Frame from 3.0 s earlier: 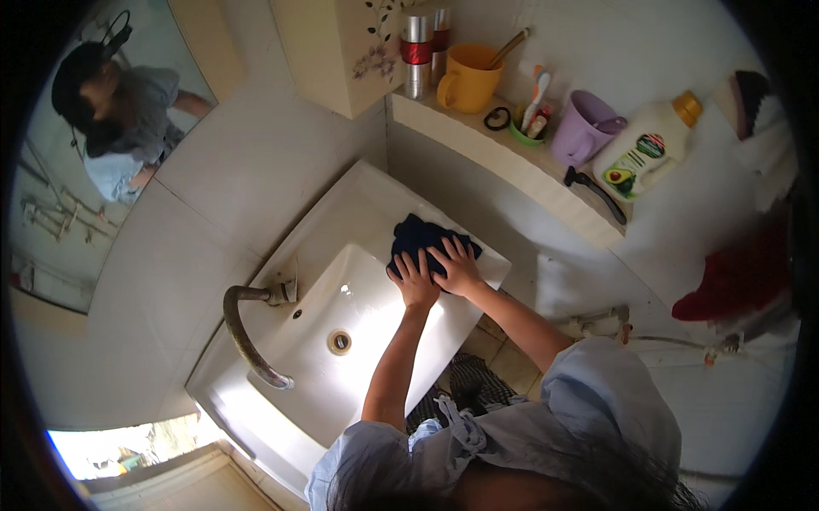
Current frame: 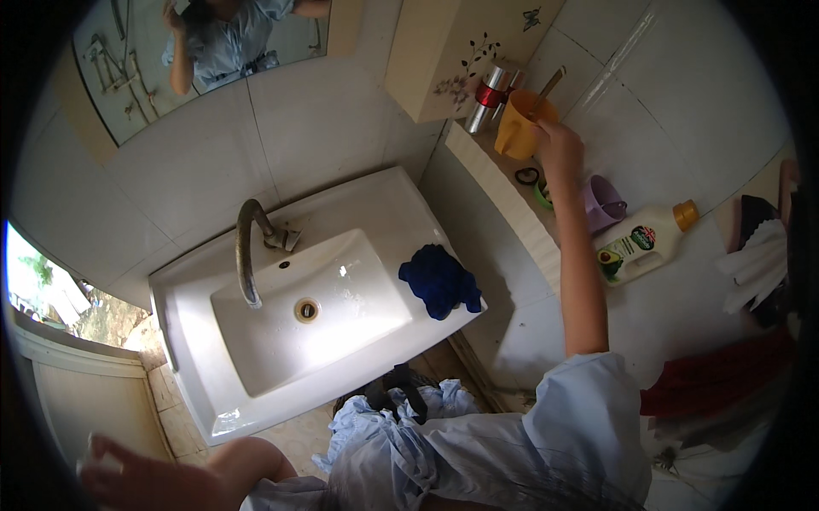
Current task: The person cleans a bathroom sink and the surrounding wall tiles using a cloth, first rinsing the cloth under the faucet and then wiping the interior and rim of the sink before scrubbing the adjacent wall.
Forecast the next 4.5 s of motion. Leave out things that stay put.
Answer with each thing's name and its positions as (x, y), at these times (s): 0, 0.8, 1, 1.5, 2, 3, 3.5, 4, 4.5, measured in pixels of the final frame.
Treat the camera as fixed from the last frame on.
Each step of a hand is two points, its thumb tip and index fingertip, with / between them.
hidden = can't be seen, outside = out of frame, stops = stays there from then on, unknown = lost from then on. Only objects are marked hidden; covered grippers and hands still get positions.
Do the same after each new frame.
dark blue cloth: (439, 281) (439, 281) (439, 281) (439, 281) (439, 281) (439, 281) (439, 281) (439, 281) (410, 247)
yellow mug with toothbrush: (525, 125) (673, 107) (685, 128) (484, 138) (387, 268) (419, 216) (518, 129) (522, 136) (522, 136)
right hand: (535, 123)/(540, 123) (689, 41)/(672, 19) (651, 44)/(638, 26) (597, 126)/(587, 106) (412, 298)/(410, 286) (457, 324)/(457, 304) (490, 360)/(487, 350) (460, 319)/(461, 303) (402, 273)/(410, 241)

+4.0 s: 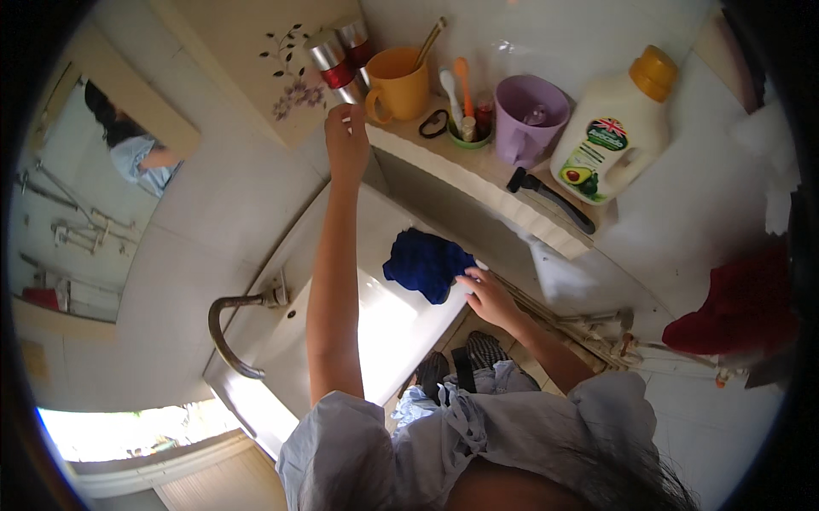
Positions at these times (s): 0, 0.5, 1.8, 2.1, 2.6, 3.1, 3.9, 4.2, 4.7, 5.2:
dark blue cloth: (426, 263) (392, 242) (426, 290) (386, 360) (308, 437) (272, 404) (277, 413) (300, 436) (366, 380) (423, 310)
left hand: (356, 103)/(353, 103) (355, 443)/(351, 435) (435, 302)/(418, 290) (386, 365)/(369, 358) (318, 444)/(299, 442) (277, 408)/(259, 407) (286, 422)/(269, 420) (310, 445)/(294, 443) (374, 380)/(356, 370) (435, 324)/(412, 301)
right hand: (465, 294)/(459, 278) (399, 269)/(391, 236) (449, 307)/(432, 288) (403, 369)/(381, 352) (330, 453)/(308, 436) (288, 416)/(268, 402) (293, 423)/(273, 414) (318, 447)/(303, 439) (382, 384)/(364, 372) (436, 309)/(418, 301)

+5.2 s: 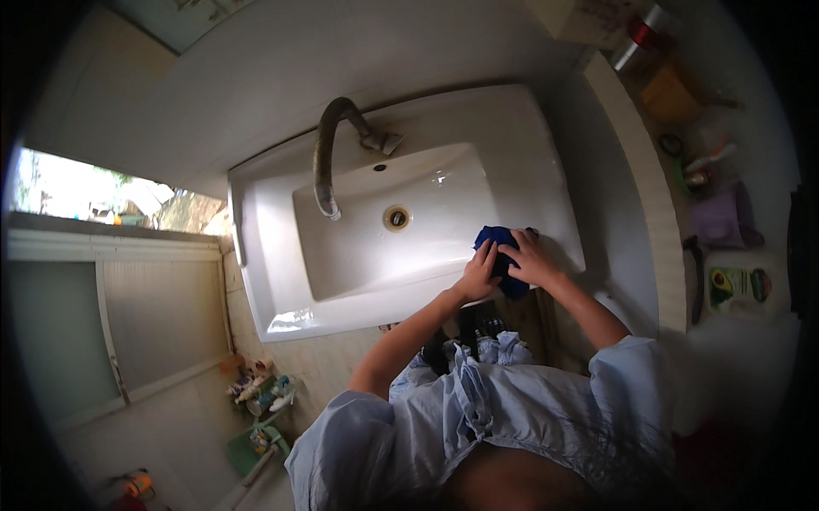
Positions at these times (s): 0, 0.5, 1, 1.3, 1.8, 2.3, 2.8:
dark blue cloth: (504, 257) (489, 250) (376, 195) (357, 197) (369, 211) (346, 253) (449, 254)
left hand: (497, 275)/(495, 239) (372, 330)/(367, 317) (352, 424)/(345, 416) (353, 443)/(348, 436) (336, 407)/(333, 398) (337, 427)/(333, 421) (317, 354)/(315, 344)
right hand: (510, 263)/(501, 244) (474, 265)/(472, 243) (374, 175)/(393, 178) (341, 211)/(355, 193) (340, 208)/(378, 190) (346, 256)/(333, 239) (442, 252)/(441, 251)

